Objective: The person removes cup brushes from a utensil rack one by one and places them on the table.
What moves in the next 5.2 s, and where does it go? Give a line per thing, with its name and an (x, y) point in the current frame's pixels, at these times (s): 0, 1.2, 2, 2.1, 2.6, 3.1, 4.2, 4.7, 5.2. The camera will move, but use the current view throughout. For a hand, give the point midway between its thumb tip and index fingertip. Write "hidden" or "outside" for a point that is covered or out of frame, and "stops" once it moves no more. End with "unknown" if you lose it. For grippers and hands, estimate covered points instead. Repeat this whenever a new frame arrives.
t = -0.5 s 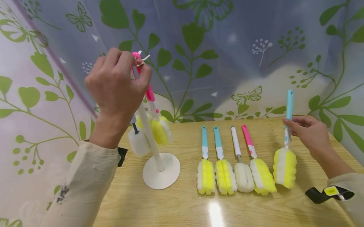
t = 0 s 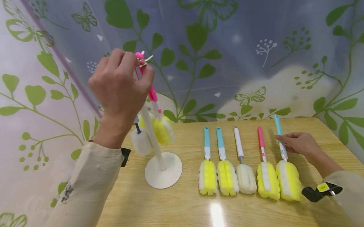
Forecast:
yellow sponge brush with turquoise handle: (285, 161) (268, 159) (264, 156) (265, 156) (273, 162) stops
left hand: (140, 68) (134, 68) (136, 67) (136, 67) (136, 69) (139, 67) (135, 73) (136, 71) (144, 69)
right hand: (275, 136) (271, 144) (266, 142) (267, 142) (272, 143) (272, 134) (235, 123) (225, 120) (218, 120)

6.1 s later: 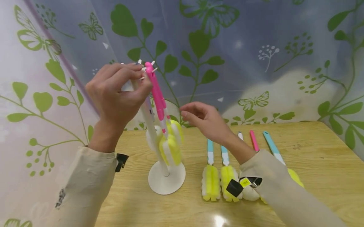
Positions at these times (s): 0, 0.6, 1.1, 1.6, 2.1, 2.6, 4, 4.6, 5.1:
yellow sponge brush with pink handle: (162, 120) (161, 118) (160, 119) (165, 117) (211, 109) (271, 108) (313, 154) (299, 162) (297, 162)
right hand: (182, 114) (163, 114) (161, 114) (166, 112) (210, 102) (267, 102) (303, 137) (287, 145) (287, 147)

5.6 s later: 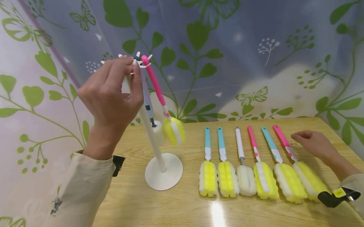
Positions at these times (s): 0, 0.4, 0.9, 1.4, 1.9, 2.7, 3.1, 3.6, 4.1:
yellow sponge brush with pink handle: (165, 108) (165, 108) (165, 108) (165, 108) (160, 110) (177, 104) (193, 120) (188, 146) (190, 155)
left hand: (135, 67) (135, 68) (129, 73) (129, 72) (138, 75) (139, 72) (138, 71) stops
right hand: (286, 133) (264, 123) (220, 117) (176, 109) (161, 103) (179, 95) (192, 106) (187, 129) (190, 138)

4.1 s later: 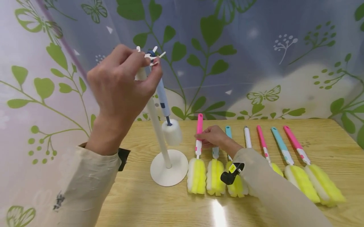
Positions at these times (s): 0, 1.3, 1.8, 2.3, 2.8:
right hand: (198, 136) (201, 132) (173, 103) (166, 105) unknown

